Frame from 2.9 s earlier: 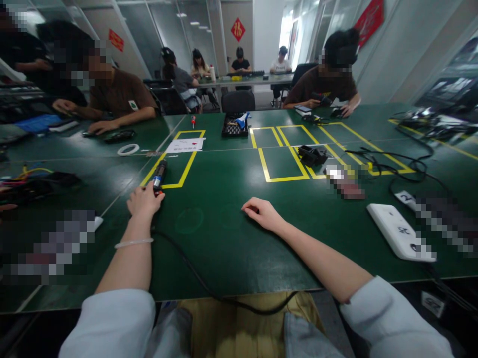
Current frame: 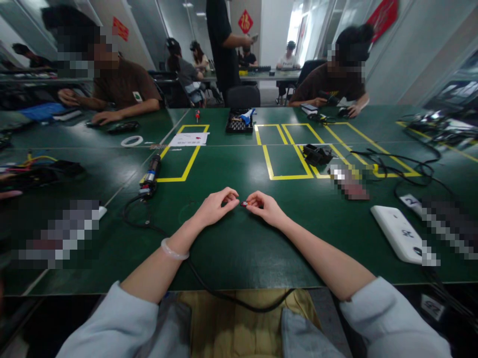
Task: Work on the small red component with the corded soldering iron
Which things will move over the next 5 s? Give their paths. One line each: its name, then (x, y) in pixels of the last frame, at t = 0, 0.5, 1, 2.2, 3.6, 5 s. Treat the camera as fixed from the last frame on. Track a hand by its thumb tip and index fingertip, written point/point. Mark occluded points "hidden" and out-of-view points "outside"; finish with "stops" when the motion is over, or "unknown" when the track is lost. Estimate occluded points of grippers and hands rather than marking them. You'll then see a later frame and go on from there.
black corded soldering iron with blue label: (152, 173) (152, 173) (165, 174) (246, 186) (152, 172) (149, 174)
left hand: (236, 200)/(237, 197) (165, 188)/(147, 182) (179, 188)/(164, 181) (241, 211)/(241, 191) (160, 185)/(146, 180) (242, 214)/(242, 208)

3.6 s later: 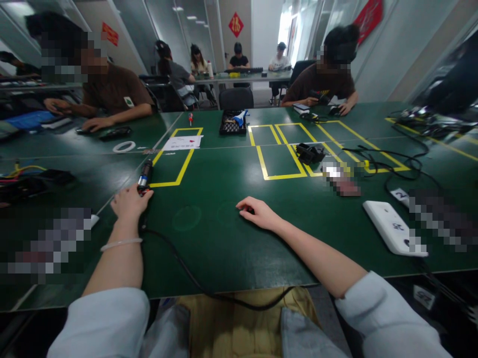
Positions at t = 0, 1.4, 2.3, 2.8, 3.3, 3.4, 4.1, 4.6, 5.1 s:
black corded soldering iron with blue label: (144, 178) (140, 180) (140, 180) (140, 180) (140, 180) (140, 179) (158, 180) (218, 185) (239, 191)
left hand: (154, 190)/(139, 186) (236, 215)/(236, 209) (237, 215)/(237, 209) (232, 208)/(234, 202) (163, 190)/(148, 181) (158, 192)/(140, 185) (175, 193)/(163, 188) (222, 206)/(220, 188) (236, 216)/(239, 195)

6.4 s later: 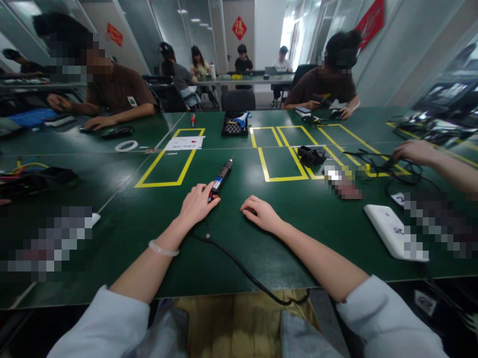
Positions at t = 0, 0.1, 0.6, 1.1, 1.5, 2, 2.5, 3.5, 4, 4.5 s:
black corded soldering iron with blue label: (220, 181) (207, 178) (151, 178) (145, 176) (144, 180) (144, 180) (144, 180) (144, 180) (146, 179) (155, 180)
small red component: hidden hidden hidden hidden (230, 204) (239, 215) (238, 213) (239, 210) stops
left hand: (218, 198)/(214, 183) (208, 194)/(202, 181) (162, 189)/(148, 184) (156, 186)/(151, 186) (229, 204)/(233, 199) (238, 217)/(241, 207) (238, 217)/(238, 212) (234, 207)/(234, 205) (160, 192)/(144, 184) (170, 193)/(157, 189)

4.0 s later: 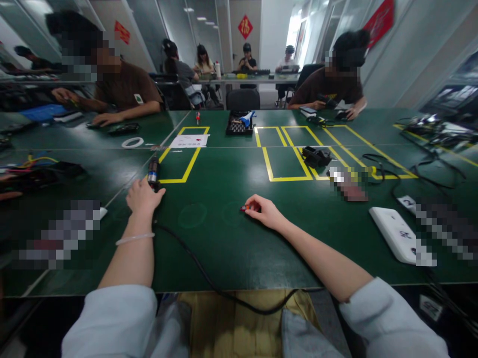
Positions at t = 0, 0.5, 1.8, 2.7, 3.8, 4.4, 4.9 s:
black corded soldering iron with blue label: (153, 175) (162, 176) (248, 189) (241, 185) (159, 175) stops
small red component: (244, 209) (245, 208) hidden hidden hidden (233, 204) (243, 213)
left hand: (166, 188)/(151, 180) (176, 190)/(163, 186) (241, 216)/(244, 195) (237, 204)/(236, 185) (168, 187)/(160, 186) (232, 203)/(236, 199) (243, 215)/(248, 200)

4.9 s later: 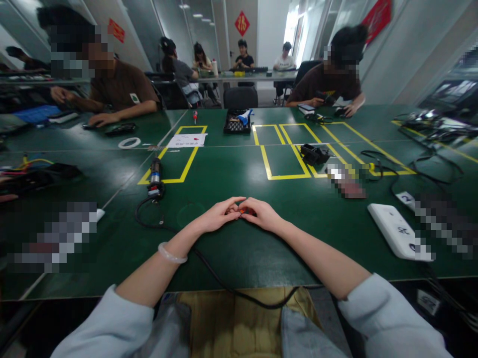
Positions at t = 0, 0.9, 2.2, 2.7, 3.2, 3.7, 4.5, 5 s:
black corded soldering iron with blue label: (155, 177) (155, 177) hidden (177, 176) (234, 186) (244, 192) stops

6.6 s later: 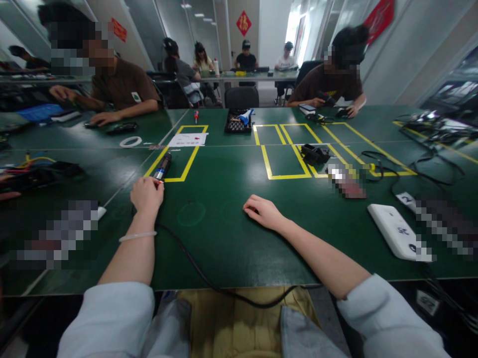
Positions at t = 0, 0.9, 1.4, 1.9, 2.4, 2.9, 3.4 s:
left hand: (164, 184)/(160, 184) (241, 215)/(243, 206) (241, 212)/(242, 208) (241, 212)/(242, 208) (219, 189)/(219, 189) (168, 187)/(156, 181) (176, 188)/(164, 180)

